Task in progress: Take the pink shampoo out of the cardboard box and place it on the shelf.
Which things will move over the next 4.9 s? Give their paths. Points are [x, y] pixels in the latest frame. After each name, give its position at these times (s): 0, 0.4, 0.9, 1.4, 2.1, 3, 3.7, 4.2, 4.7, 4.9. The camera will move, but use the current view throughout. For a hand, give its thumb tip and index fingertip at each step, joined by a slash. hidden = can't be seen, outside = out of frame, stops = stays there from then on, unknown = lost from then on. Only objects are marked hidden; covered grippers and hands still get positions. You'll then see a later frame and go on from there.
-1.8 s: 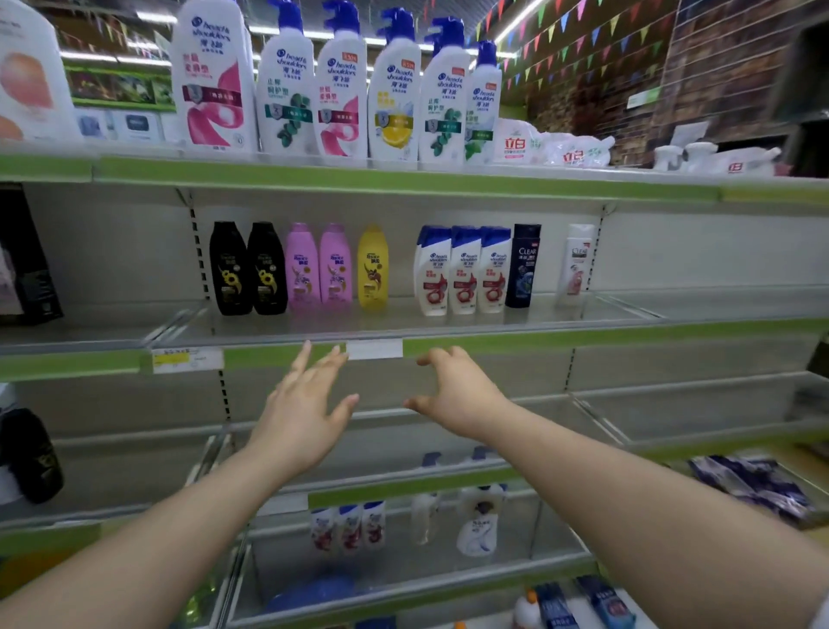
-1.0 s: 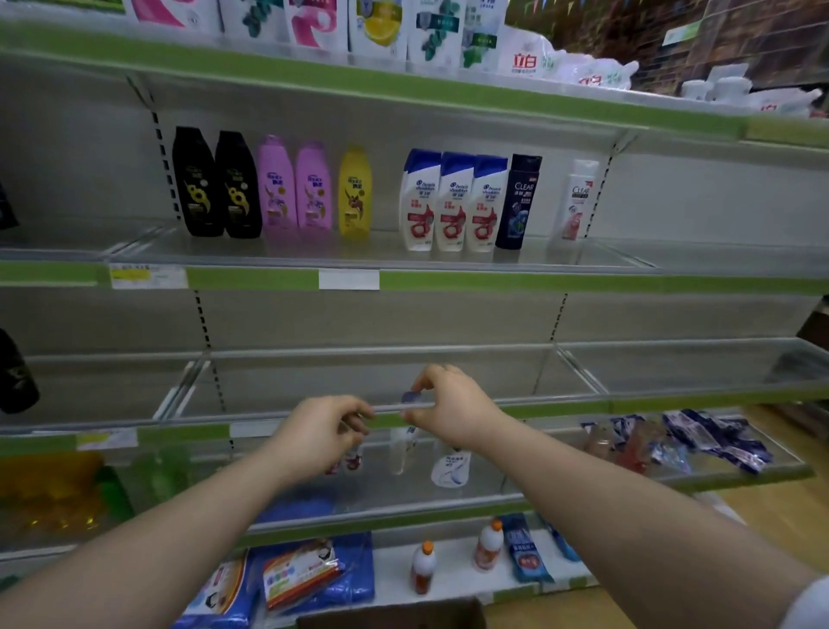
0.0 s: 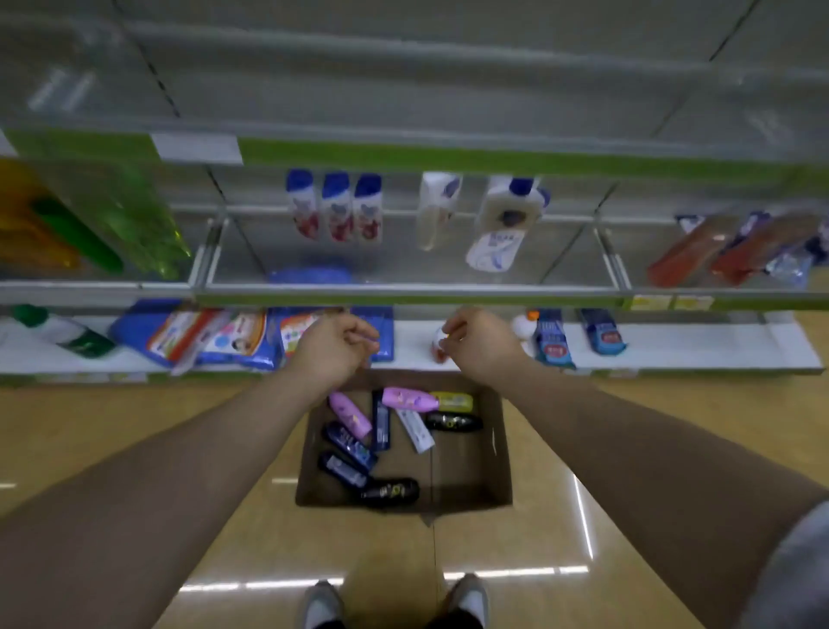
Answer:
pink shampoo bottle: [409, 399] [409, 399] [409, 399] [409, 399] [410, 402] [404, 419] [395, 429] [410, 433] [424, 379] [433, 348]
left hand: [364, 346]/[374, 342] [386, 431]/[386, 426] [384, 434]/[386, 433] [401, 423]/[399, 425] [381, 435]/[381, 433] [398, 411]/[398, 410] [390, 425]/[390, 420] [406, 431]/[403, 421] [415, 376]/[413, 363] [422, 345]/[419, 328]
right hand: [444, 339]/[445, 334] [423, 422]/[422, 419] [418, 437]/[418, 435] [414, 422]/[413, 425] [411, 393]/[410, 399] [406, 410]/[405, 409] [392, 422]/[390, 413] [409, 426]/[407, 417] [422, 367]/[415, 355] [429, 333]/[422, 318]

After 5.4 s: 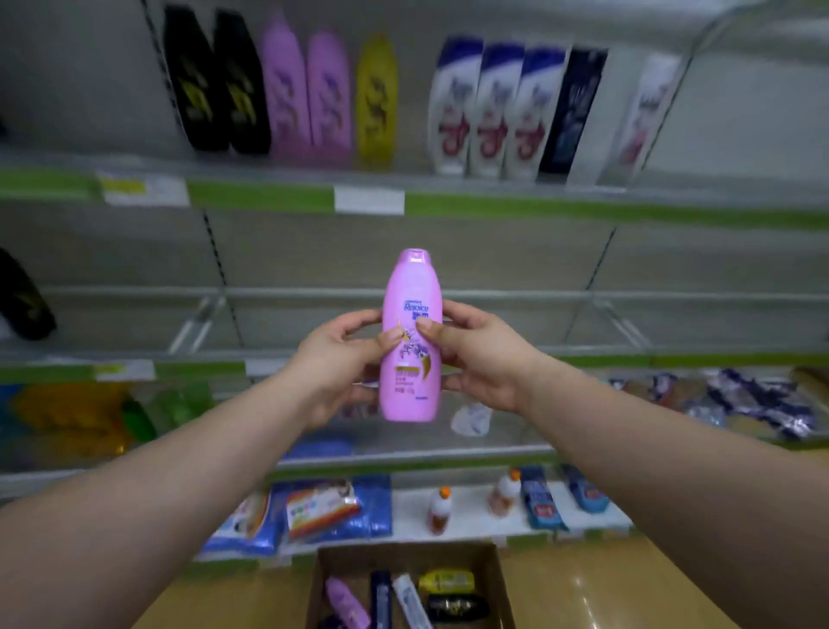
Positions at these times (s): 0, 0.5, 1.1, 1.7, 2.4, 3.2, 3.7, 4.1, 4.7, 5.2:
pink shampoo bottle: [412, 337] [314, 115] [284, 76] [281, 84] [286, 99] [285, 99] stops
left hand: [401, 335]/[397, 318] [300, 109]/[312, 98] [274, 79]/[271, 67] [277, 100]/[272, 76] [281, 117]/[276, 96] [278, 123]/[272, 100] [264, 109]/[253, 92] [335, 142]/[334, 129] [361, 231]/[360, 223] [365, 311]/[367, 307]
right hand: [412, 324]/[408, 310] [315, 90]/[323, 88] [298, 86]/[313, 75] [286, 98]/[302, 86] [297, 127]/[307, 110] [292, 126]/[307, 113] [311, 110]/[334, 104] [363, 149]/[381, 142] [402, 215]/[421, 211] [427, 287]/[442, 284]

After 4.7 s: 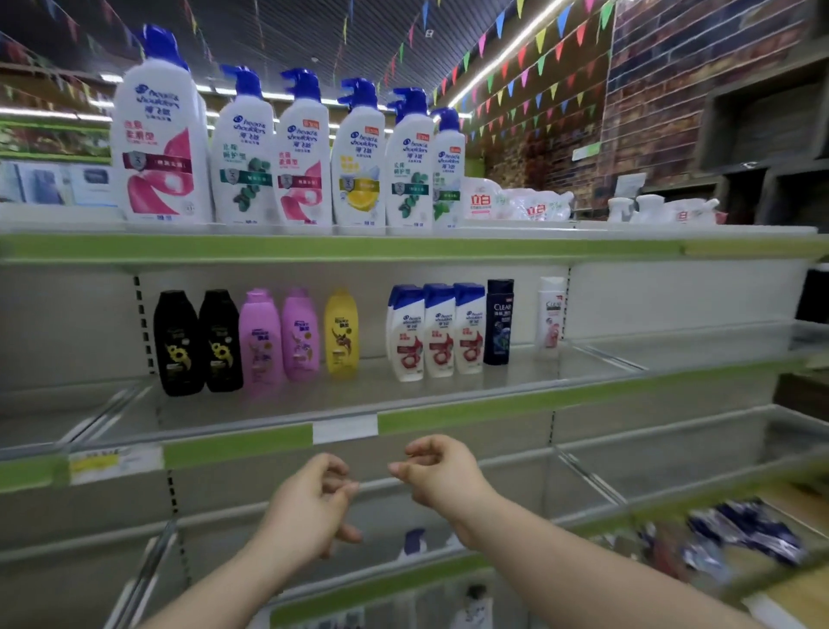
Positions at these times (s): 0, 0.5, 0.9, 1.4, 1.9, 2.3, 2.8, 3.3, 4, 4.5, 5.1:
left hand: [348, 481]/[347, 475] [357, 566]/[360, 562] outside outside outside outside outside outside outside outside outside
right hand: [386, 462]/[401, 450] [419, 532]/[430, 519] [429, 606]/[439, 588] outside outside outside outside outside outside outside outside

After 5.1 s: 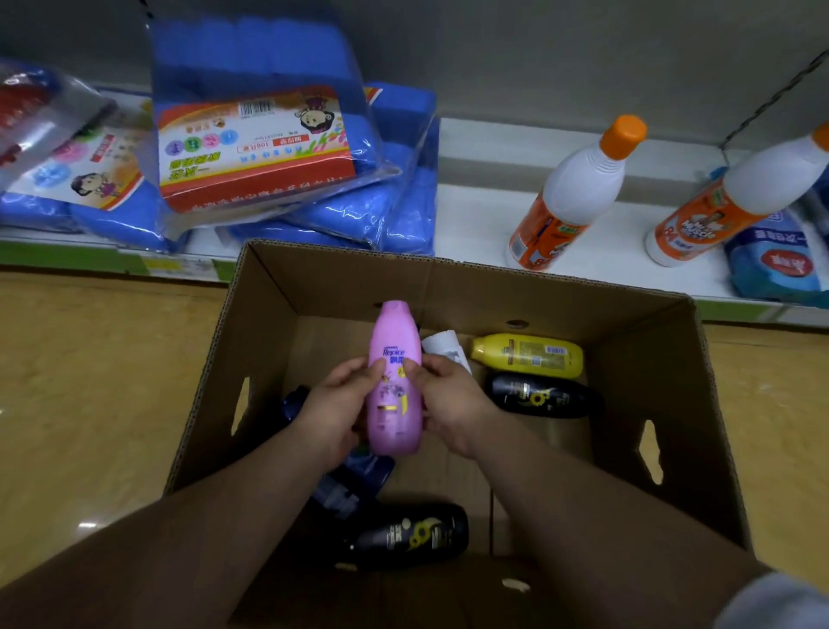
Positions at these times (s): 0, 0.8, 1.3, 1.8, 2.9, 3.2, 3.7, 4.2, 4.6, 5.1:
left hand: [387, 363]/[384, 360] outside/[502, 90] unknown
right hand: [401, 362]/[394, 363] [663, 24]/[562, 121] unknown

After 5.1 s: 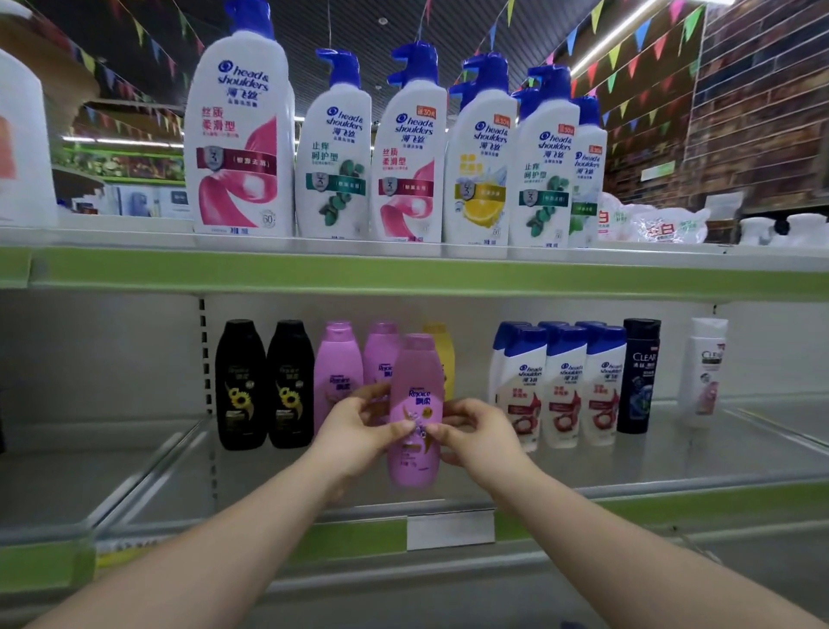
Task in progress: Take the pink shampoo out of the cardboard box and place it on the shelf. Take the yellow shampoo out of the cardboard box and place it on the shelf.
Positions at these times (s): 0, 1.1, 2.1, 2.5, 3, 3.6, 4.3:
pink shampoo bottle: [416, 411] [395, 392] [389, 389] [389, 389] [389, 389] hidden hidden
left hand: [414, 423]/[401, 386] [375, 428]/[368, 425] [365, 427]/[362, 438] [425, 510]/[425, 526] outside outside outside
right hand: [425, 423]/[430, 411] [420, 428]/[406, 398] [416, 431]/[426, 421] [481, 513]/[485, 518] outside outside outside

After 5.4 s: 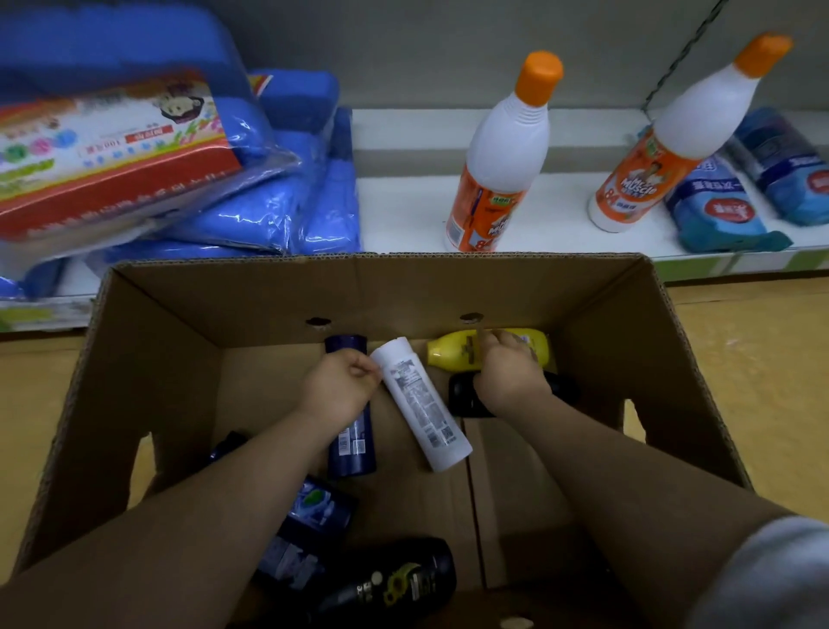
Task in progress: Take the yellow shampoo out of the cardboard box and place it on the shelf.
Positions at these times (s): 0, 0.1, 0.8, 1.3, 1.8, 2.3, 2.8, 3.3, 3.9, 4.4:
yellow shampoo bottle: [487, 350] [488, 349] [495, 380] [451, 383] [431, 382] [413, 435] hidden hidden hidden hidden
left hand: [380, 368]/[380, 369] [382, 373]/[384, 375] [365, 372]/[374, 375] [429, 390]/[417, 376] [425, 384]/[428, 367] [391, 433]/[390, 397] unknown
right hand: [480, 371]/[482, 334] [489, 373]/[487, 336] [483, 392]/[478, 354] [438, 397]/[432, 360] [434, 377]/[424, 366] [417, 429]/[412, 403] unknown

